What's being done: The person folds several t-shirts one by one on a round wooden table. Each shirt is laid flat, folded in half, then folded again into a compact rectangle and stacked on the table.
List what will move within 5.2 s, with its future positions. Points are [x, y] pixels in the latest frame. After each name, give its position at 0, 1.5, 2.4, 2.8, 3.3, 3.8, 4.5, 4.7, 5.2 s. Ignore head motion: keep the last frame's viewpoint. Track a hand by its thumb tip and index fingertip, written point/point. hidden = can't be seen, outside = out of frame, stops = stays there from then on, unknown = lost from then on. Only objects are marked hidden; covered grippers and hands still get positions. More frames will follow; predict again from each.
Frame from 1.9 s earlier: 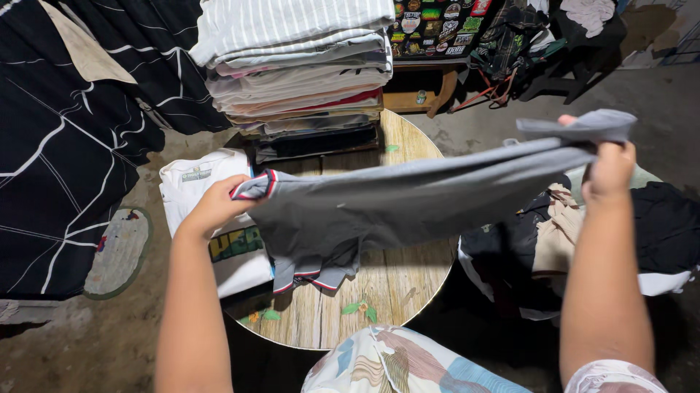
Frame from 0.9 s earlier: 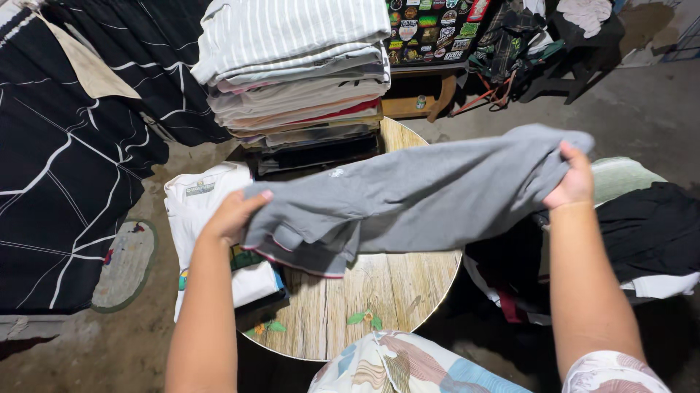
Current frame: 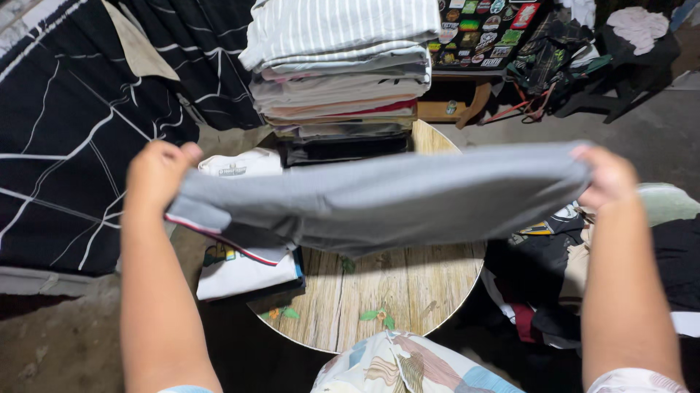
gray polo shirt with striped trim: [377, 202] [355, 229] [350, 164] [345, 217] [343, 223] [344, 227] stops
left hand: [197, 153]/[179, 163] [204, 249]/[189, 249] [133, 122]/[139, 125] [188, 246]/[186, 252] [187, 244]/[187, 247] [230, 233]/[217, 224] [299, 256]/[297, 233] [299, 256]/[297, 233] [310, 274]/[308, 237]
right hand: [577, 149]/[570, 148] [501, 259]/[495, 252] [556, 156]/[551, 160] [506, 257]/[505, 254] [494, 274]/[496, 277] [468, 240]/[481, 220] [472, 262]/[472, 264] [485, 276]/[483, 278] [484, 287]/[484, 294]

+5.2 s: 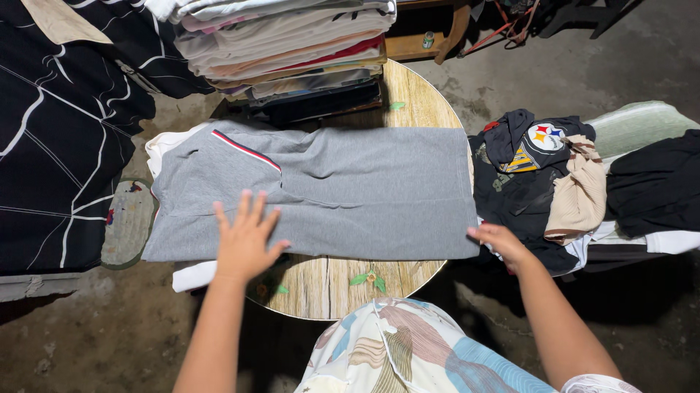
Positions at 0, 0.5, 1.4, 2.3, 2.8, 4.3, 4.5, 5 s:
gray polo shirt with striped trim: [323, 194] [320, 197] [337, 181] [320, 179] [339, 193] [331, 195] stops
left hand: [286, 245]/[279, 207] [312, 254]/[322, 233] [214, 164]/[208, 155] [174, 168]/[164, 162] [231, 123]/[217, 115] [218, 127]/[206, 131] [220, 101]/[214, 101] [209, 91]/[214, 99]
right hand: [471, 232]/[471, 238] [465, 210]/[476, 202] [296, 166]/[296, 160] [354, 175]/[349, 164] [455, 135]/[454, 137] [472, 153]/[464, 158] [477, 149]/[467, 156] [472, 169]/[467, 157]

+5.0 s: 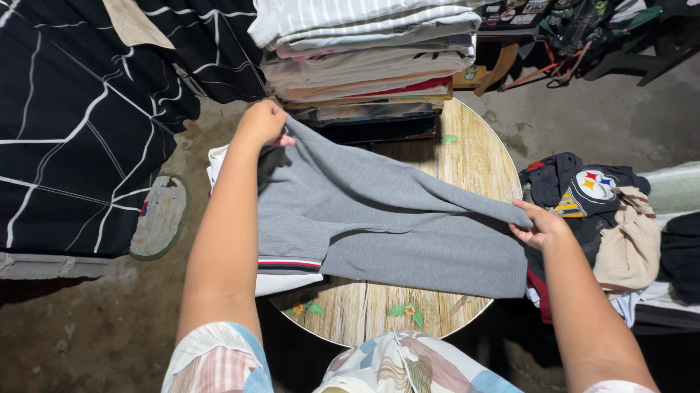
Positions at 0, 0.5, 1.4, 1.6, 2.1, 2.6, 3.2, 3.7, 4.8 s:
gray polo shirt with striped trim: [381, 218] [374, 242] [372, 244] [378, 242] [368, 232] [370, 213] [365, 220] [367, 224] [388, 221]
left hand: [282, 113]/[284, 121] [231, 210]/[235, 215] [216, 184]/[217, 196] [246, 158]/[237, 175] [191, 187]/[200, 186] [204, 175]/[209, 166] [234, 217]/[234, 215] [259, 275]/[259, 253] [264, 204]/[259, 212]
right hand: [520, 212]/[515, 199] [531, 236]/[529, 226] [525, 225]/[520, 229] [519, 219]/[512, 226] [554, 210]/[546, 207] [525, 175]/[530, 170] [311, 294]/[293, 268] [321, 270]/[309, 273] [346, 210]/[341, 181]

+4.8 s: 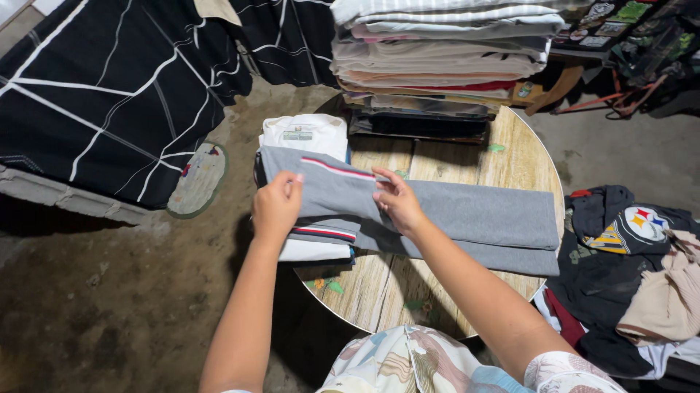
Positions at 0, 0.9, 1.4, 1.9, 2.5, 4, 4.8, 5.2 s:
gray polo shirt with striped trim: [416, 215] [385, 213] [416, 199] [460, 192] [555, 238] [458, 221] [421, 240] [420, 243]
left hand: [301, 179]/[294, 186] [269, 174]/[244, 177] [381, 259]/[392, 266] [299, 170]/[321, 152] [344, 201]/[378, 196] [400, 207]/[417, 220] [382, 206]/[376, 198] [395, 196]/[386, 198]
right hand: [375, 199]/[375, 171] [512, 219]/[512, 220] [636, 165]/[609, 154] outside/[687, 167] outside [510, 233]/[501, 205] [465, 244]/[471, 231] [455, 212]/[458, 207]

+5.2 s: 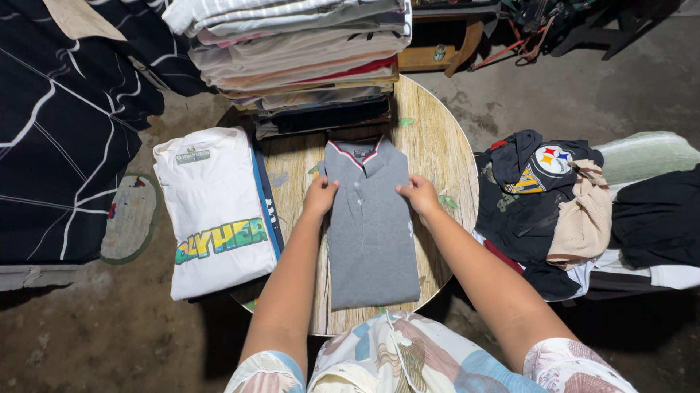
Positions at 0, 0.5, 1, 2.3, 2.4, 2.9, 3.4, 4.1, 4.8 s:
gray polo shirt with striped trim: [370, 226] [369, 225] [362, 224] [354, 213] [354, 213] [360, 217] [347, 226] [178, 179] [206, 198]
left hand: [338, 184]/[331, 187] [332, 169]/[328, 175] [325, 189]/[314, 194] [363, 271]/[344, 232] [363, 279]/[345, 235] [347, 256]/[331, 254] [339, 276]/[330, 246] [179, 258]/[162, 223] [192, 252]/[178, 249]
right hand: [396, 188]/[399, 182] [393, 194]/[402, 169] [392, 208]/[401, 198] [383, 290]/[377, 255] [389, 300]/[385, 263] [384, 208]/[381, 211] [378, 190]/[365, 193] [223, 138]/[212, 92] [257, 234]/[264, 198]

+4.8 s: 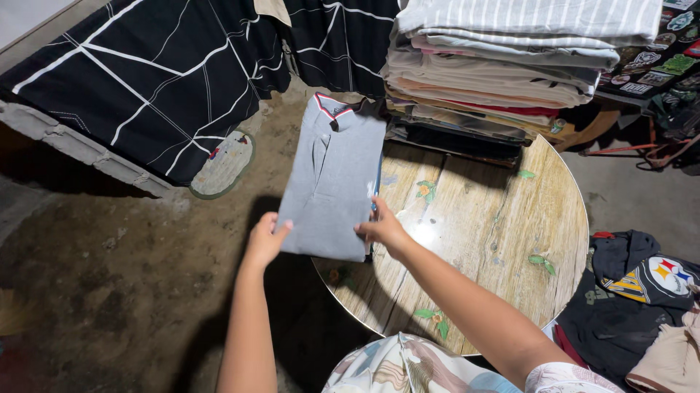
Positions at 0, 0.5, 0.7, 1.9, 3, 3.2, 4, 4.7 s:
dark Steelers logo t-shirt: [650, 272] [650, 272] [650, 272] [650, 272] [650, 272] [650, 272] outside [527, 249]
left hand: [293, 221]/[280, 214] [363, 209]/[345, 172] [336, 193]/[306, 167] [379, 185]/[372, 158] [596, 268]/[594, 267] [598, 272]/[597, 270] [668, 282]/[667, 242] [508, 203]/[520, 198]
right hand: [357, 227]/[369, 197] [369, 220]/[379, 201] [367, 212]/[376, 200] [389, 216]/[397, 194] [550, 270]/[558, 264] [567, 266]/[574, 262] outside [486, 303]/[520, 261]

